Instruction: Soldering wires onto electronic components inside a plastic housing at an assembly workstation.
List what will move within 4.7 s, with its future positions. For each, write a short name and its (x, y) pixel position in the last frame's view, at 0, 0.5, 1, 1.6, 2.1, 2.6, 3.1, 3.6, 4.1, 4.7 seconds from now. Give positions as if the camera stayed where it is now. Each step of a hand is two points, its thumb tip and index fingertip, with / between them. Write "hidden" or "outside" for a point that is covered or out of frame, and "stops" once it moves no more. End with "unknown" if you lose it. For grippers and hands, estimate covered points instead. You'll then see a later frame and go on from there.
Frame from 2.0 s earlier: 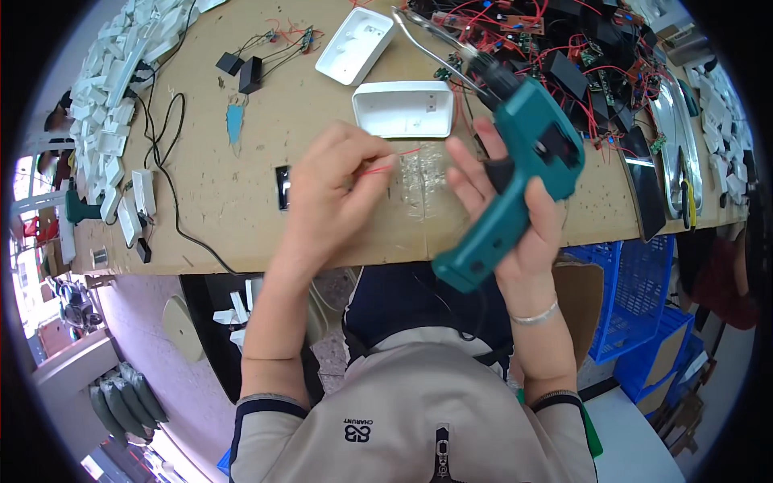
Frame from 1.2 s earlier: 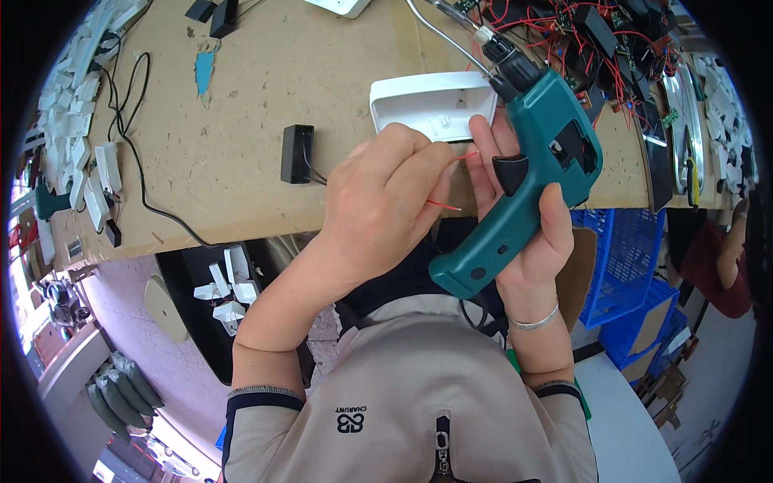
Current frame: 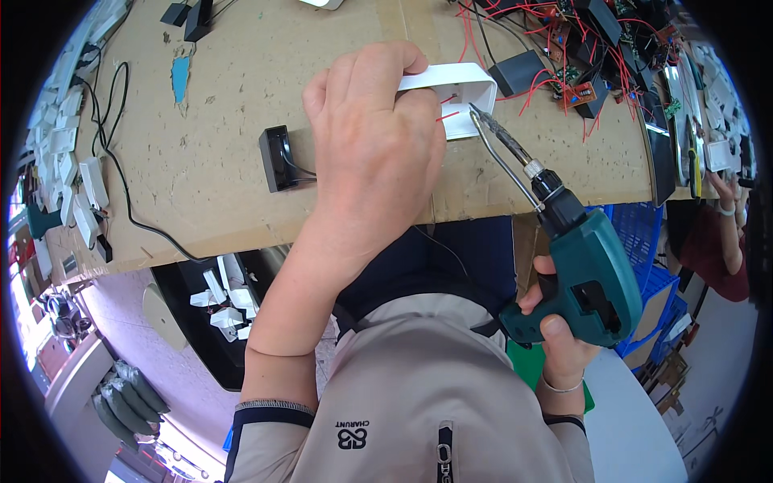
teal soldering gun: (585, 251) (579, 238) (573, 237) (572, 242) (573, 242) (573, 245) (575, 246) (577, 259) (585, 274) (632, 279)
left hand: (421, 113)/(422, 100) (420, 113)/(421, 100) (420, 113)/(422, 101) (424, 113)/(425, 100) (423, 114)/(424, 101) (422, 113)/(423, 100) (421, 113)/(422, 101) (421, 114)/(423, 102) (420, 113)/(421, 99) (420, 158)/(428, 142)
right hand: (547, 318)/(560, 248) (542, 308)/(556, 240) (531, 308)/(545, 253) (521, 315)/(546, 269) (522, 317)/(557, 248) (522, 321)/(553, 251) (524, 321)/(557, 249) (528, 332)/(554, 259) (534, 342)/(560, 269) (580, 340)/(592, 250)

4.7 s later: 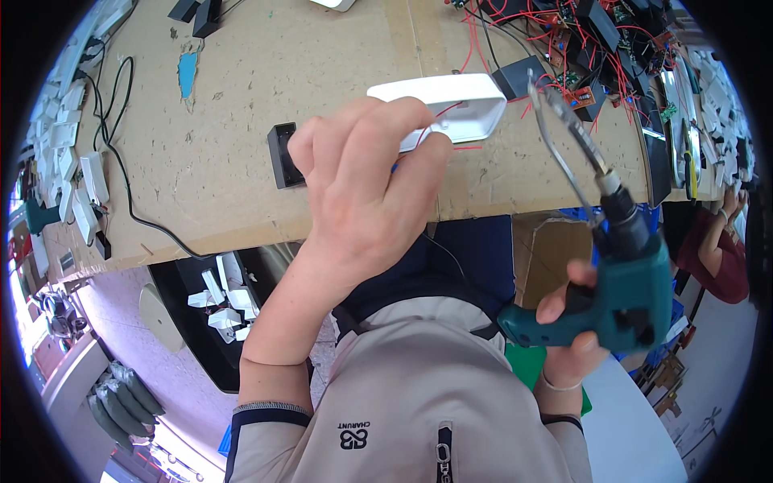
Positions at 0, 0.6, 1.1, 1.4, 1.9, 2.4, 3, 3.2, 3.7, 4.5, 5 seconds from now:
teal soldering gun: (630, 275) (564, 131) (660, 254) (622, 277) (595, 263) (586, 243) (586, 239) stops
white plastic housing: (440, 106) (435, 97) (447, 89) (450, 86) stops
left hand: (426, 158)/(435, 142) (440, 157)/(454, 137) (440, 111)/(439, 103) (444, 108)/(440, 103) (441, 105)/(441, 99) (441, 103)/(437, 107) (439, 103)/(442, 97) stops
right hand: (582, 335)/(592, 249) (585, 176)/(535, 106) (620, 330)/(625, 234) (581, 336)/(597, 262) (552, 317)/(565, 271) (539, 301)/(563, 247) (534, 302)/(568, 243) (533, 304)/(573, 237) (529, 304)/(568, 239) (528, 302)/(559, 244) (533, 302)/(563, 243)

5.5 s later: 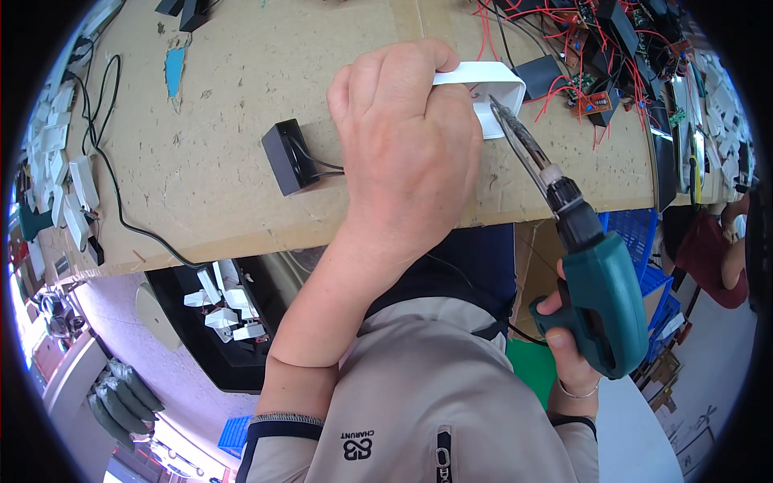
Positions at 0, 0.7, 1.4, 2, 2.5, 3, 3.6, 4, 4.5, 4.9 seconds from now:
teal soldering gun: (597, 270) (635, 297) (663, 290) (648, 282) (651, 248) outside (534, 63) (539, 132) (552, 139) (562, 183)
white plastic housing: (462, 92) (454, 100) (158, 313) hidden hidden hidden hidden hidden hidden hidden
white plastic housing: outside outside outside outside outside outside (397, 68) (405, 99) (398, 101) (395, 103)
black box module with red wires: (170, 6) (170, 6) (170, 6) (170, 6) (196, 1) (162, 55) (143, 145) (261, 140) (271, 149) (272, 148)
right hand: (546, 333)/(570, 276) (581, 347)/(601, 274) (618, 332)/(636, 258) (603, 339)/(633, 254) (618, 302)/(628, 226) unknown

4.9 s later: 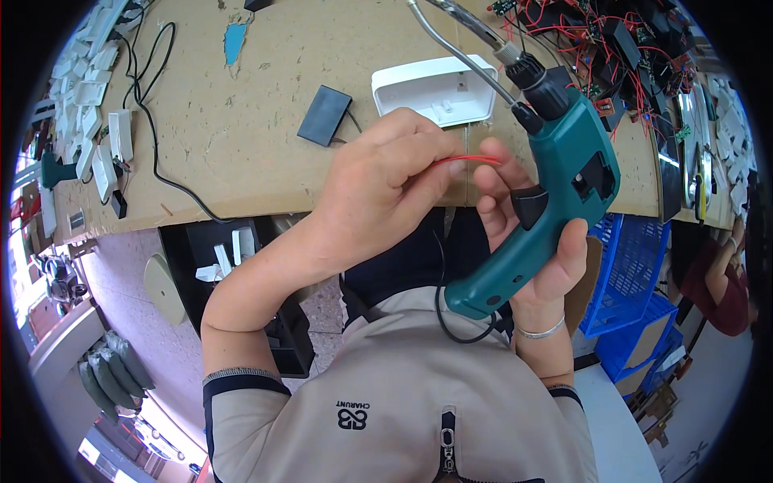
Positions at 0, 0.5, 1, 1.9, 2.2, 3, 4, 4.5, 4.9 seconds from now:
teal soldering gun: (568, 167) (574, 150) (554, 124) (547, 122) (632, 183) (603, 253) (603, 237) (595, 205) (591, 193)
white plastic housing: (434, 92) (434, 92) (435, 87) (439, 87) (444, 82) (442, 79) (452, 71) stops
black box module with red wires: (324, 116) (331, 121) (306, 124) (303, 130) (298, 127) (300, 130) (314, 127) stops
left hand: (449, 166)/(458, 152) (443, 183)/(456, 174) (452, 144)/(455, 132) (444, 114)/(440, 103) (442, 99)/(437, 93) (441, 96)/(435, 93) (455, 84)/(447, 80) stops
right hand: (588, 222)/(526, 132) (593, 202)/(531, 126) (578, 151)/(523, 93) (575, 153)/(520, 93) (621, 245)/(594, 163) (569, 317)/(584, 247) (574, 303)/(585, 234) (567, 271)/(575, 207) (566, 260)/(573, 201)

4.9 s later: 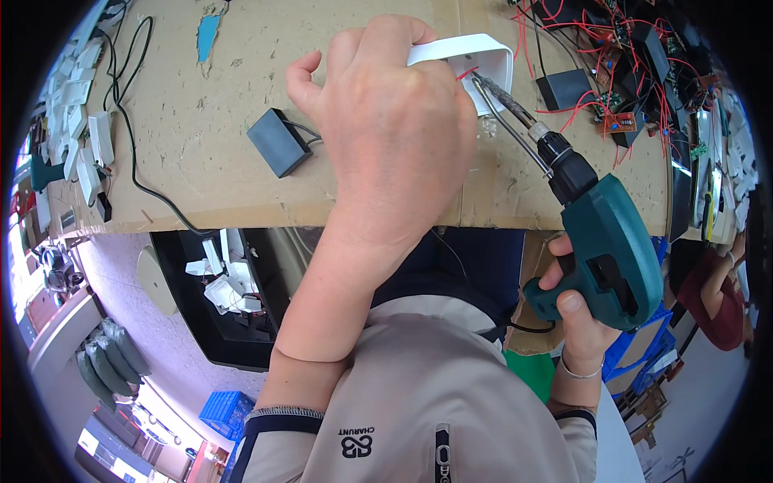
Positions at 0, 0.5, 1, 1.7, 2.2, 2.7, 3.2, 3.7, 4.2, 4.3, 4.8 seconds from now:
teal soldering gun: (601, 220) (602, 214) (603, 217) (600, 223) (598, 220) (601, 223) (610, 243) (626, 265) (629, 271) (634, 275) (642, 277)
right hand: (566, 295)/(579, 223) (555, 295)/(570, 242) (563, 299)/(590, 223) (556, 296)/(572, 266) (546, 297)/(585, 237) (551, 298)/(581, 247) (560, 319)/(599, 239) (567, 330)/(596, 261) (573, 336)/(608, 256) (577, 339)/(612, 258) (591, 338)/(621, 258)

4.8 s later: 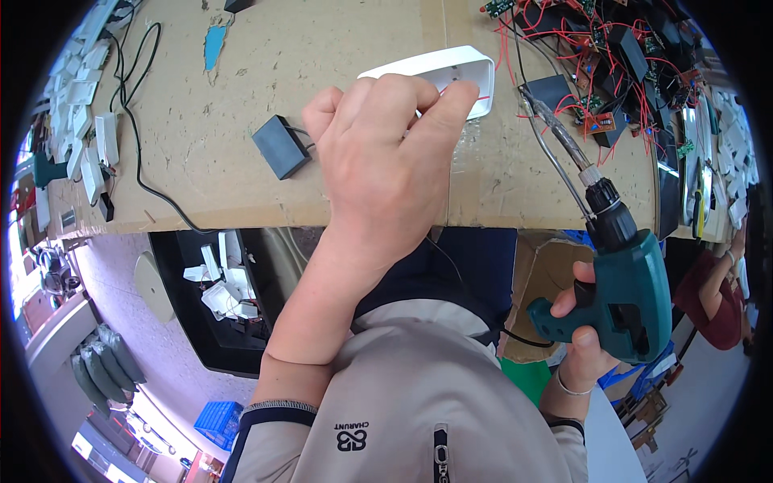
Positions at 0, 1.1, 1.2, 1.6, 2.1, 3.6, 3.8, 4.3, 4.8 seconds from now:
teal soldering gun: (628, 268) (615, 212) (616, 209) (613, 195) (611, 196) (605, 198) (605, 199) stops
white plastic housing: (432, 75) (446, 77) stops
left hand: (442, 121)/(456, 99) (434, 91)/(438, 87) stops
right hand: (579, 329)/(607, 253) (573, 300)/(593, 240) (576, 297)/(599, 229) (573, 283)/(592, 227) (570, 283)/(593, 226) (559, 287)/(581, 234) (570, 277)/(587, 226) unknown

